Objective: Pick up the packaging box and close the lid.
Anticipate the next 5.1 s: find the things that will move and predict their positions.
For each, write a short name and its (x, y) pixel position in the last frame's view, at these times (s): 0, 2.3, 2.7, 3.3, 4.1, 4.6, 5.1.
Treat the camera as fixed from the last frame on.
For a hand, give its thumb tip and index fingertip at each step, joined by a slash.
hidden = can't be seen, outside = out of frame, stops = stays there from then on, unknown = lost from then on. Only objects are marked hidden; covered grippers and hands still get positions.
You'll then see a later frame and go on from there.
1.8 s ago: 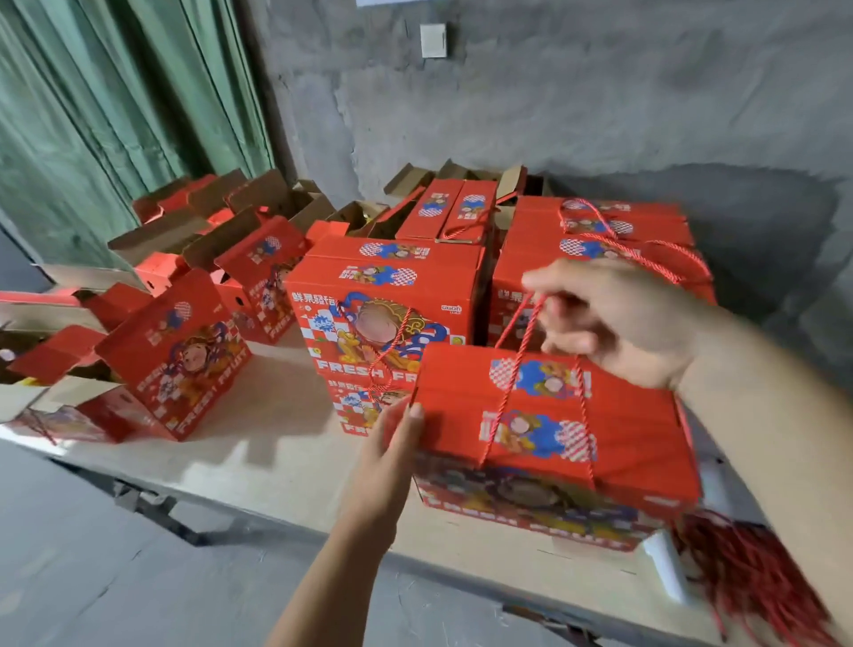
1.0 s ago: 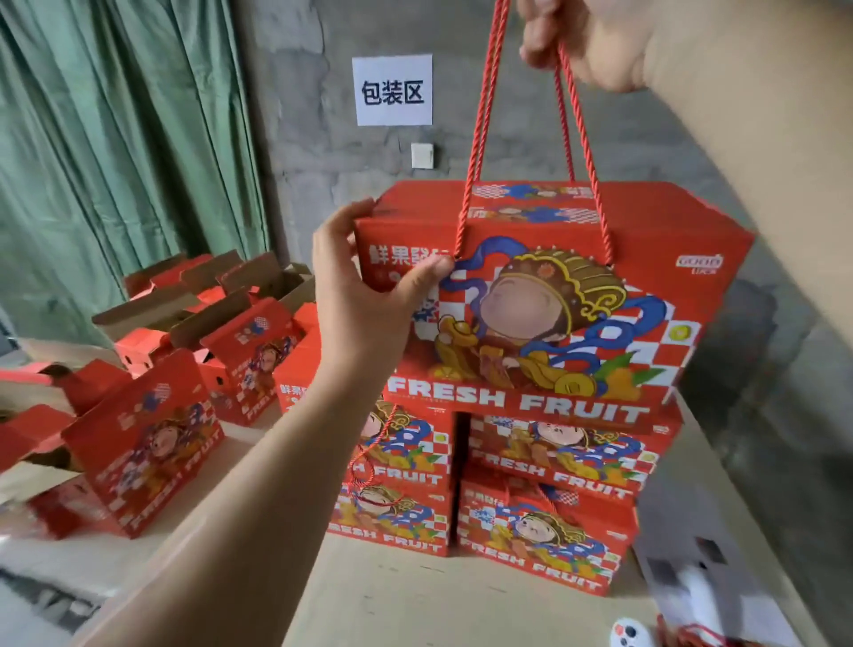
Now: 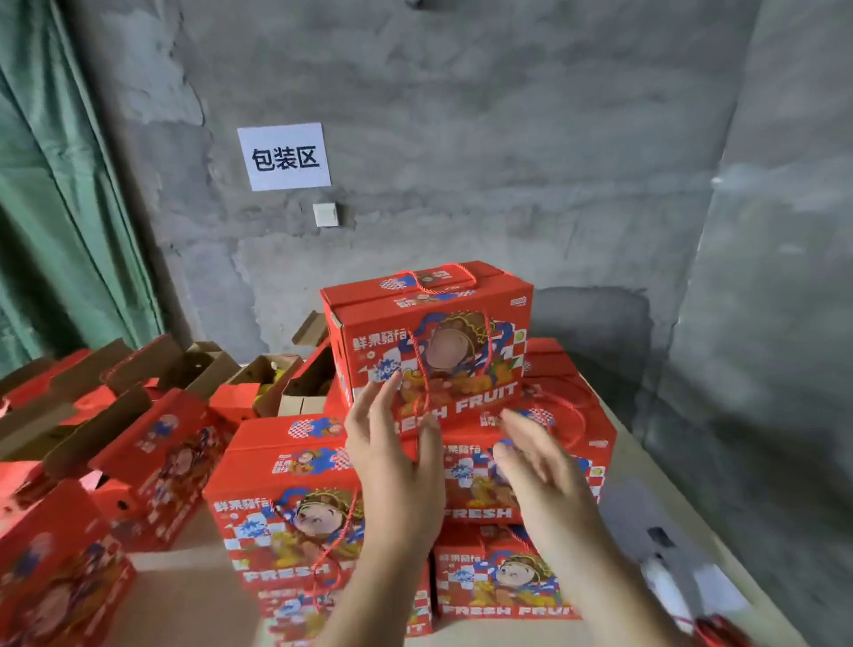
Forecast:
red fruit gift box with rope handles: hidden (604, 264) (568, 239) (487, 294) (579, 310) (622, 331) (737, 391)
right hand: (489, 445)/(491, 402) (628, 283)/(617, 275) (524, 290)/(512, 283) (503, 309)/(485, 300) (543, 324)/(527, 321) (587, 322)/(582, 327) (675, 369)/(680, 367)

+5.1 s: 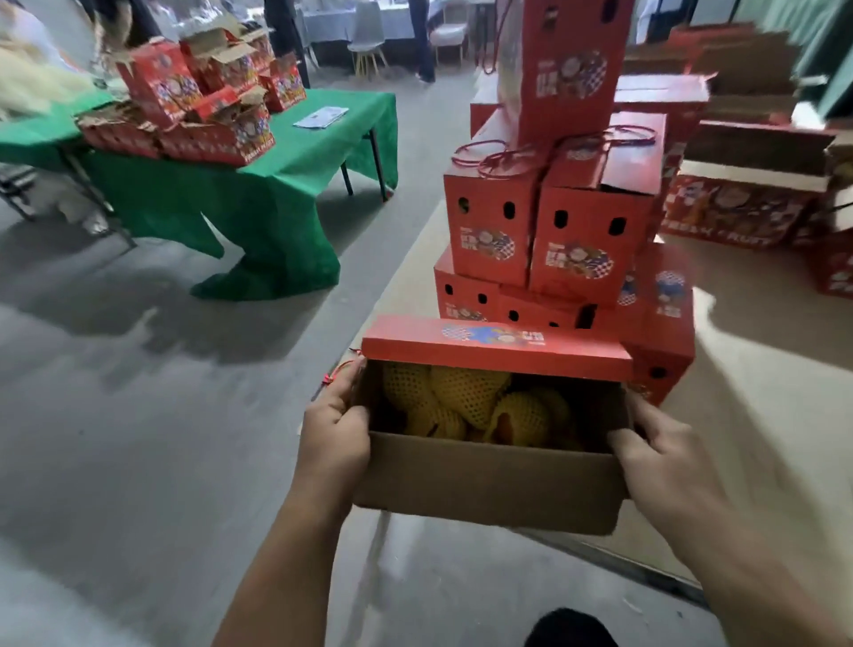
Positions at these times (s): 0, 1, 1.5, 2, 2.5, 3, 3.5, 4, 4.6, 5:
red fruit gift box with rope handles: (490, 420) (278, 181) (347, 158) (404, 180) (402, 160) (394, 140) (408, 159) (414, 190) (407, 168) (406, 167)
left hand: (355, 415)/(370, 355) (284, 209)/(301, 181) (365, 173)/(392, 158) (426, 183)/(446, 174) (441, 164)/(457, 154) (443, 148)/(458, 143) (432, 175)/(453, 180) (436, 185)/(457, 181) (449, 176)/(473, 154) (442, 171)/(470, 145)
right hand: (610, 422)/(586, 390) (374, 257)/(376, 238) (388, 250)/(404, 244) (406, 245)/(433, 255) (394, 217)/(409, 228) (405, 195)/(406, 206) (425, 212)/(447, 207) (399, 241)/(401, 252) (396, 221)/(408, 226) (398, 230)/(416, 229)

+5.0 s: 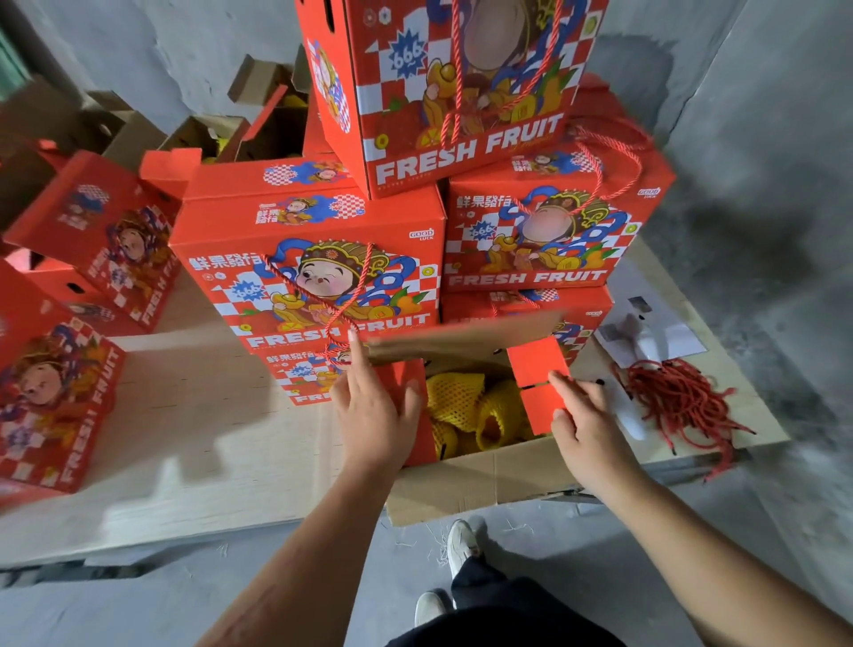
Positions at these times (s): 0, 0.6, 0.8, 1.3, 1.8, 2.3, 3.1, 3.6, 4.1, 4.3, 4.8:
left hand: (413, 379)/(351, 334) (416, 388)/(411, 361) (407, 391)/(414, 371) (464, 471)/(434, 395) (458, 462)/(438, 367) (461, 458)/(432, 371) (465, 472)/(439, 398) (467, 480)/(431, 406) (464, 456)/(437, 360) (470, 469)/(436, 381) (471, 459)/(438, 366)
right hand: (559, 412)/(552, 375) (572, 411)/(581, 403) (604, 387)/(577, 398) (508, 452)/(533, 372) (505, 454)/(529, 349) (496, 457)/(517, 352) (505, 441)/(512, 378) (511, 468)/(517, 390) (496, 457)/(495, 349) (500, 459)/(497, 358) (487, 460)/(492, 350)

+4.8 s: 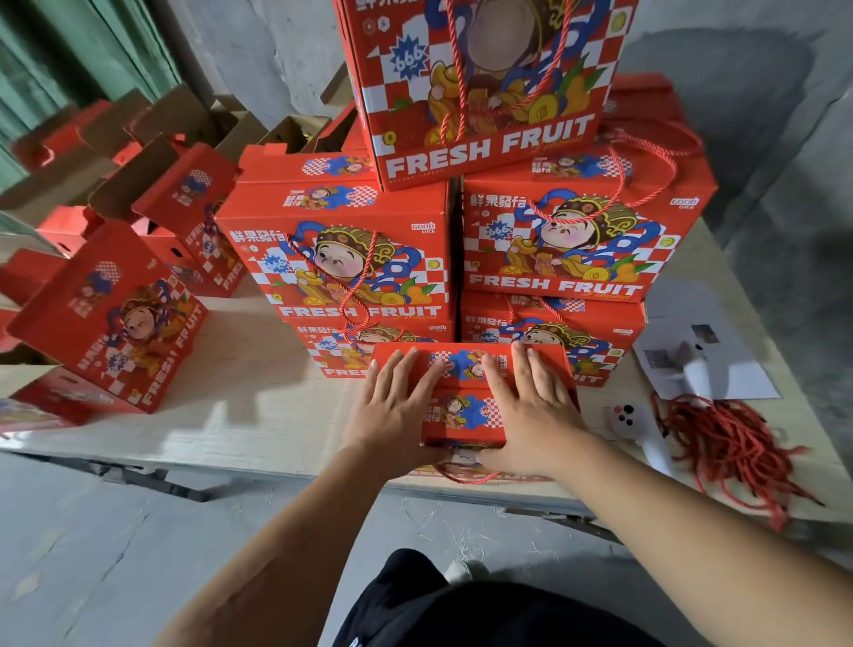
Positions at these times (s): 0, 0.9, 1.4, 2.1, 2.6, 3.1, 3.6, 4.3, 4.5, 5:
red fruit gift box with rope handles: (471, 407) (475, 407) (471, 406) (471, 402) (471, 405) (465, 405) (467, 405) (456, 430) (455, 432) (412, 450)
left hand: (454, 453)/(438, 357) (436, 373)/(423, 341) (442, 377)/(438, 334) (482, 453)/(454, 387) (485, 455)/(448, 389) (486, 449)/(455, 362) (444, 398)/(419, 347) (419, 386)/(391, 429) (420, 397)/(420, 395) (392, 355)/(398, 330)
right hand: (468, 456)/(492, 350) (509, 369)/(513, 322) (506, 382)/(504, 330) (501, 372)/(509, 334) (499, 373)/(504, 329) (492, 385)/(504, 333) (493, 408)/(492, 361) (507, 418)/(502, 438) (484, 388)/(462, 391) (460, 309)/(433, 334)

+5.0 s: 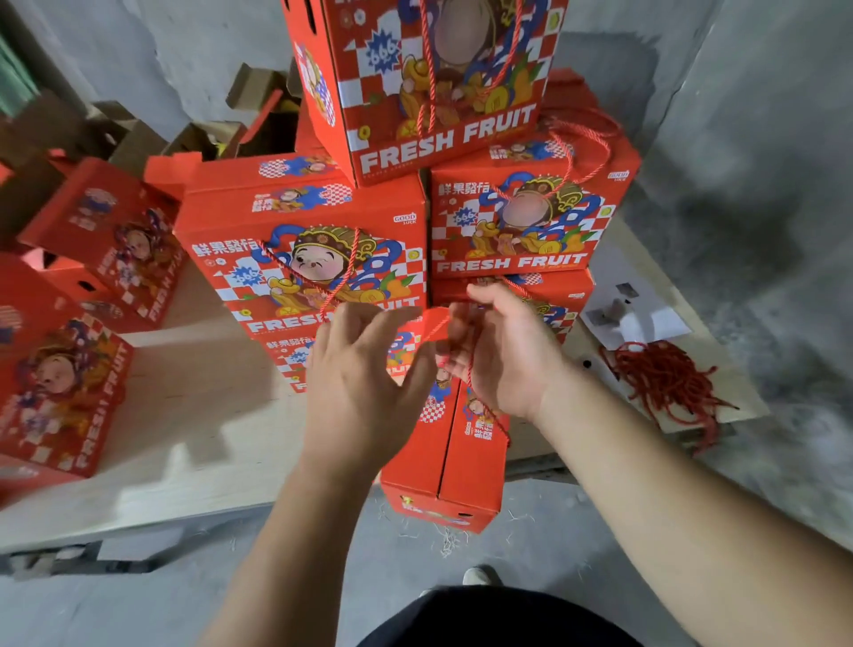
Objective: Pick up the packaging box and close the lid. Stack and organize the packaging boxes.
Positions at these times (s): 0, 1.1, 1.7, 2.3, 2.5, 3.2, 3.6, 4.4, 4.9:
red fruit gift box with rope handles: (450, 427) (496, 405) (436, 406) (444, 410) (467, 410) (809, 363) (834, 317) (734, 173) (621, 113)
left hand: (419, 340)/(417, 315) (385, 367)/(379, 349) (364, 372)/(357, 379) (364, 389)/(347, 399) (402, 378)/(379, 379) (769, 322)/(744, 327) (805, 260)/(777, 277) (720, 155)/(703, 171) (608, 102)/(592, 119)
right hand: (464, 289)/(443, 316) (435, 296)/(477, 313) (485, 360)/(514, 331) (504, 367)/(522, 373) (532, 376)/(547, 374) outside outside (798, 123)/(792, 120) (655, 72)/(652, 74)

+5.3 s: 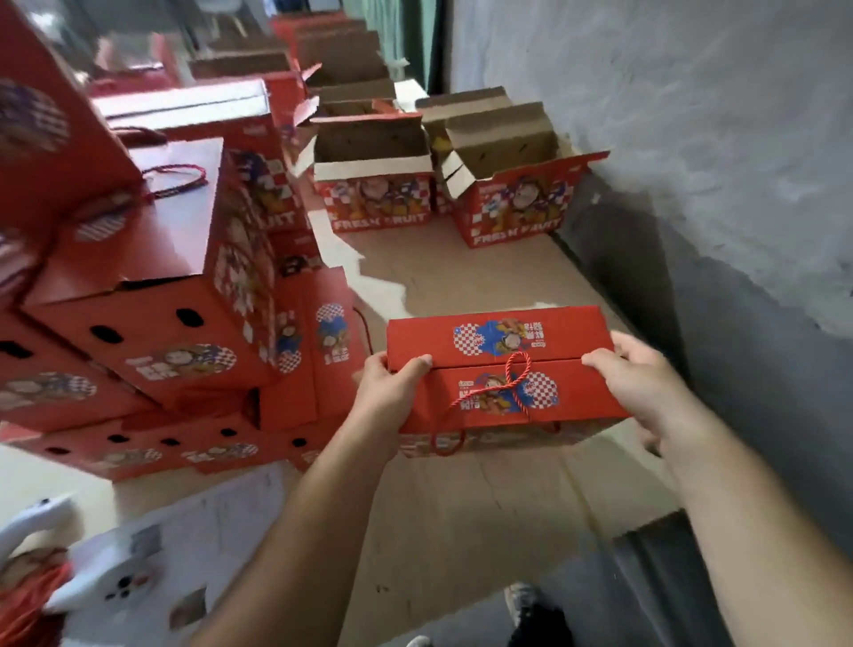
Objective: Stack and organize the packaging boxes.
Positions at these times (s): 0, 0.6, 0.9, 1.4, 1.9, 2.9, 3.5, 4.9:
red fruit gift box with rope handles: (504, 376) (399, 334) stops
open red fruit box with netted fruit: (513, 180) (513, 180) (513, 180) (517, 176) (522, 179) (524, 306) (540, 354) (560, 361)
left hand: (432, 352)/(405, 354) (426, 361)/(405, 393) (437, 287)/(416, 275) (427, 264)/(400, 247) (434, 267)/(411, 235) (574, 338)/(544, 359) (549, 373)/(487, 418) (574, 342)/(530, 324)
right hand: (585, 351)/(577, 337) (395, 284)/(385, 252) (396, 270)/(371, 260) (484, 193)/(480, 176) (506, 208)/(493, 209) (593, 345)/(570, 322) (599, 326)/(591, 320) (633, 313)/(620, 289)

